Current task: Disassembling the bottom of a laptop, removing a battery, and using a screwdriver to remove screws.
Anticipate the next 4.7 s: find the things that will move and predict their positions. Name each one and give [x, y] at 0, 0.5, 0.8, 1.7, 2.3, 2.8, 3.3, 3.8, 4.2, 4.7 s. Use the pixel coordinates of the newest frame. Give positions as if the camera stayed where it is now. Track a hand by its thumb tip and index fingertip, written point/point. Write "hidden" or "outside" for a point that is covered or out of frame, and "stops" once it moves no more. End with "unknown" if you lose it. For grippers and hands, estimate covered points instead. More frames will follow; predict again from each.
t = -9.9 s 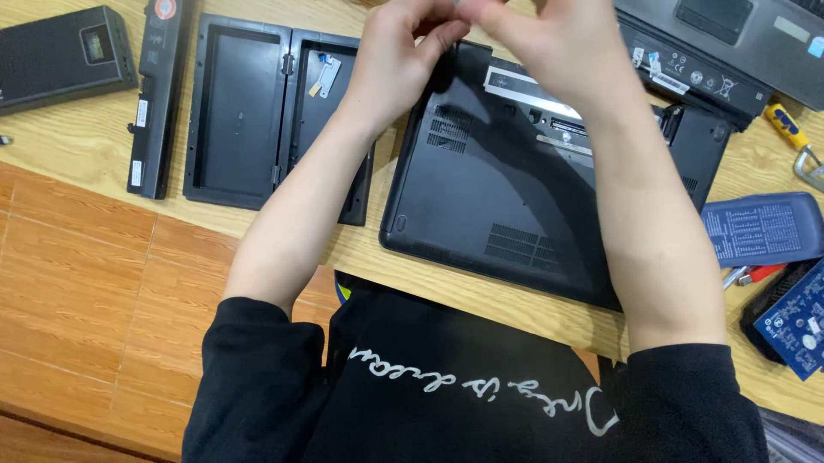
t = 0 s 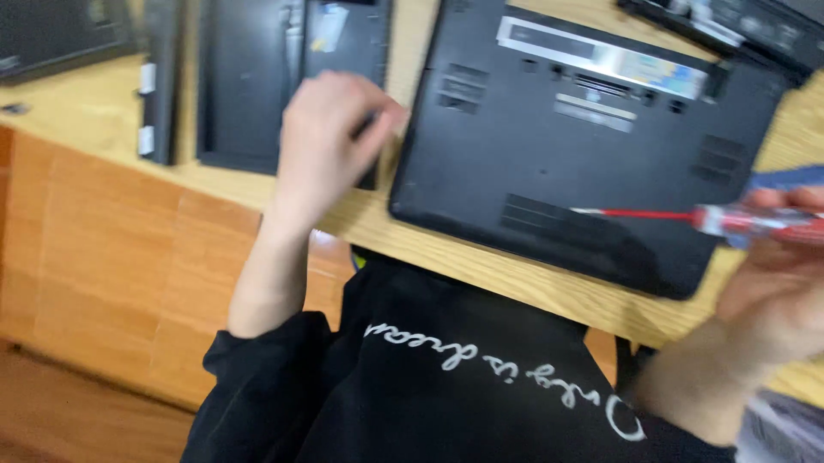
red-handled screwdriver: hidden hidden hidden [708, 344] [705, 323] [699, 281] [694, 254] [721, 262] [729, 261] [722, 256]
tiny laptop screw: hidden hidden hidden [573, 299] [566, 268] hidden hidden hidden hidden hidden
left hand: [406, 123]/[390, 114] [354, 87]/[352, 77] [355, 100]/[366, 87] [558, 300]/[575, 283] [551, 268]/[564, 258] [593, 275]/[615, 261] [605, 257]/[609, 233] [609, 264]/[652, 233] [616, 260]/[680, 209] [607, 256]/[661, 199]

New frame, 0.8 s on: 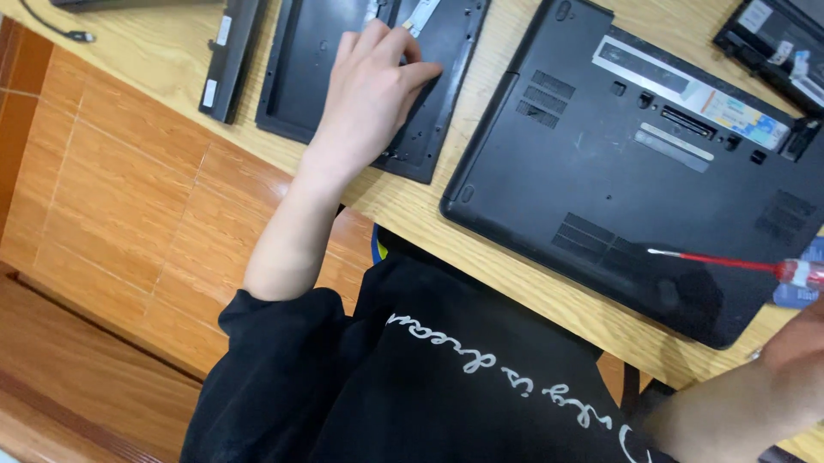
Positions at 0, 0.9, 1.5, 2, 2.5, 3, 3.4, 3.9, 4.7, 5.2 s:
red-handled screwdriver: hidden [743, 390] [750, 369] [747, 326] [744, 297] [771, 310] [778, 310] [770, 304] [795, 309] outside
tiny laptop screw: hidden [614, 322] [610, 289] hidden hidden hidden hidden hidden [656, 260] [674, 255]
left hand: [419, 82]/[432, 71] [597, 320]/[620, 306] [594, 287]/[611, 279] [642, 301]/[672, 291] [658, 285]/[671, 262] [658, 293]/[716, 269] [665, 290]/[754, 250] [655, 284]/[733, 236] [637, 263]/[656, 250] [656, 255]/[671, 244]

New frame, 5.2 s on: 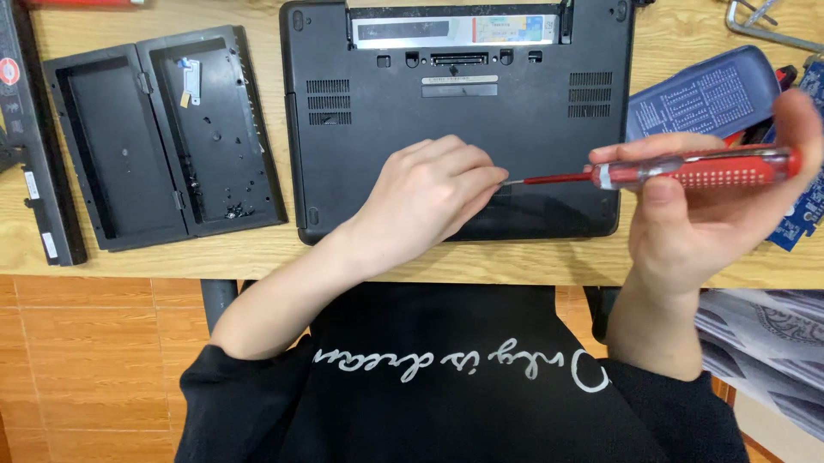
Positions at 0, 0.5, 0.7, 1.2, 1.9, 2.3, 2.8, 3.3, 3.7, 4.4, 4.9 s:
red-handled screwdriver: [650, 174] [706, 166] [718, 163] [722, 159] [721, 159] [740, 125] outside [633, 6] [631, 7] [630, 9] [640, 7]
tiny laptop screw: [505, 183] [545, 167] [551, 160] [556, 156] [551, 155] [583, 120] hidden hidden hidden hidden hidden
left hand: [492, 190]/[498, 175] [534, 176]/[542, 159] [540, 171]/[548, 152] [539, 167]/[548, 152] [538, 164]/[549, 151] [569, 133]/[574, 119] [603, 27]/[602, 14] [575, 25]/[604, 8] [577, 32]/[605, 11] [587, 39]/[601, 17] [585, 32]/outside
right hand: [651, 177]/[765, 123] [680, 179]/[765, 122] [705, 175]/[729, 131] [727, 174]/[748, 131] [729, 178]/[750, 130] [766, 139]/[770, 109] [707, 8]/outside [706, 9]/[706, 22] [706, 8]/[711, 20] [698, 6]/[701, 19] [726, 4]/[735, 26]

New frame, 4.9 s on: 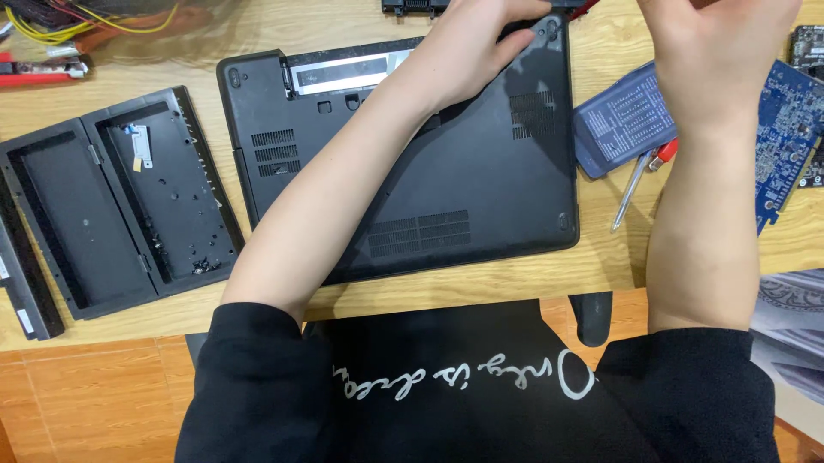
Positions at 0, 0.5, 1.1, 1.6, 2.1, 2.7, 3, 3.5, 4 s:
red-handled screwdriver: [583, 8] [725, 105] [679, 232] [534, 166] [464, 161] [449, 162] [445, 177] [417, 194] [435, 166]
tiny laptop screw: hidden hidden [556, 246] [441, 214] [385, 219] [379, 215] [382, 221] hidden hidden
left hand: [534, 35]/[544, 1] [523, 89]/[518, 86] [406, 307]/[425, 276] [333, 308]/[268, 231] [340, 247]/[338, 229] [353, 234]/[354, 215] [371, 230]/[373, 205] [381, 221]/[387, 201] [404, 203]/[397, 182]
right hand: outside/[677, 19] [748, 126]/[744, 113] [706, 245]/[680, 221] [547, 166]/[545, 158] [477, 160]/[501, 112] [455, 170]/[474, 121] [441, 185]/[465, 131] [417, 201]/[424, 141] [403, 183]/[430, 131]

